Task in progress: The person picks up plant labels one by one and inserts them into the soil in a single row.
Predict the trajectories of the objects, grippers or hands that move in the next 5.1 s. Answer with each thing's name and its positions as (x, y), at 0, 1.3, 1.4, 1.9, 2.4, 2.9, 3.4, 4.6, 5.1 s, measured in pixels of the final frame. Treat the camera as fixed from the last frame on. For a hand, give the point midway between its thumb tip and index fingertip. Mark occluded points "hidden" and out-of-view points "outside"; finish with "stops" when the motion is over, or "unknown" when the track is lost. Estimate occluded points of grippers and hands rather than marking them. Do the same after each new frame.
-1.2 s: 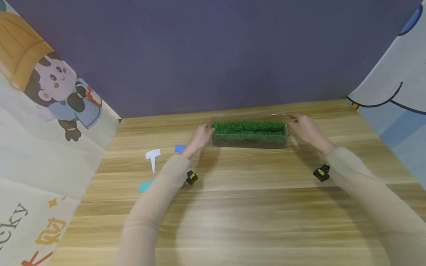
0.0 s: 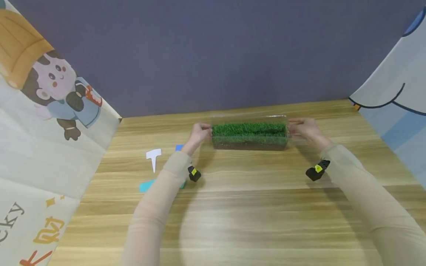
clear rectangular planter with grass: (250, 134) (243, 149) (243, 149) (242, 155) (242, 155) (241, 155) (241, 155) (242, 165) (242, 165)
left hand: (213, 128) (202, 148) (202, 148) (200, 155) (200, 155) (200, 155) (200, 155) (197, 167) (192, 163)
right hand: (293, 123) (287, 138) (287, 138) (287, 144) (287, 144) (288, 144) (288, 144) (290, 154) (290, 154)

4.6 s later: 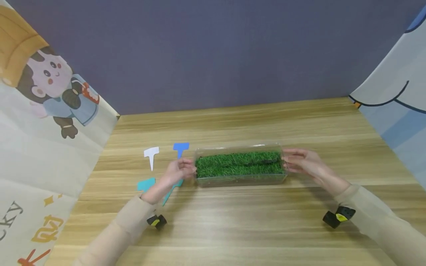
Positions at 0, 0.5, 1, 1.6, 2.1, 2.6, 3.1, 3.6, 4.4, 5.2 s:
blue T-shaped plant label: (181, 149) (181, 149) (181, 149) (181, 148) (182, 148) (182, 148) (182, 147) (178, 146) (182, 141) (191, 132)
left hand: (195, 167) (190, 163) (184, 154) (184, 148) (184, 148) (184, 148) (183, 146) (179, 142) (181, 137) (190, 128)

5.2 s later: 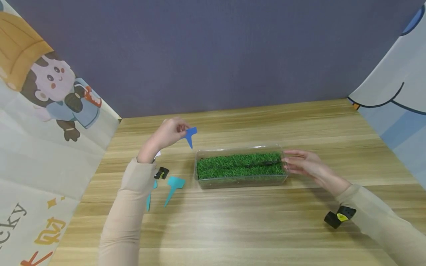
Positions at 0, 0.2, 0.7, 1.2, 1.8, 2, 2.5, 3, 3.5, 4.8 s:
blue T-shaped plant label: (190, 134) (191, 133) (204, 131) (224, 134) (251, 139) (257, 142) (268, 149) (273, 153) (274, 154) (274, 156)
left hand: (189, 130) (191, 129) (204, 128) (225, 131) (253, 137) (260, 140) (272, 147) (276, 153) stops

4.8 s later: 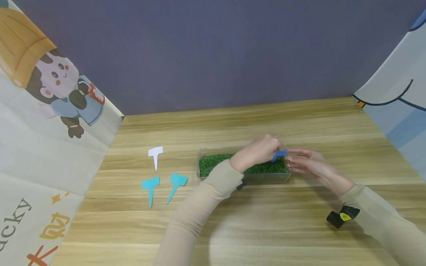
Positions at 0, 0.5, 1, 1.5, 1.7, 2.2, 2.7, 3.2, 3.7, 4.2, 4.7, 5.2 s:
blue T-shaped plant label: (279, 154) (279, 155) (283, 143) (283, 138) stops
left hand: (282, 152) (282, 153) (289, 141) (287, 134) (282, 133) (267, 134) (249, 138) (227, 139) (205, 145) (194, 162) (192, 170) (193, 170)
right hand: (292, 154) (292, 154) (294, 141) (295, 135) (296, 136) unknown

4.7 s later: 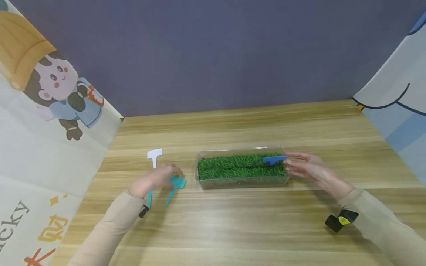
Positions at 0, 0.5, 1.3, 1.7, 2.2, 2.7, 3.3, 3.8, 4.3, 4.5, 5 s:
teal T-shaped plant label: (177, 183) (178, 184) (176, 185) (176, 185) (176, 184) (180, 182) (201, 169) (219, 160) (235, 157) (240, 155) (248, 154)
left hand: (178, 183) (181, 183) (178, 185) (179, 184) (180, 183) (184, 179) (204, 167) (221, 158) (238, 155) (243, 153) (252, 153)

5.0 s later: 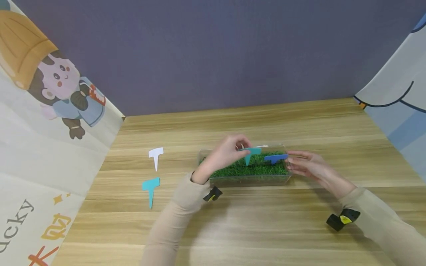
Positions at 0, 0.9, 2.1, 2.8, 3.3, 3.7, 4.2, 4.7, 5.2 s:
teal T-shaped plant label: (250, 153) (255, 155) (255, 158) stops
left hand: (254, 152) (259, 154) (258, 157) (259, 159) (259, 158) (259, 158) (259, 158) (248, 159) (227, 161)

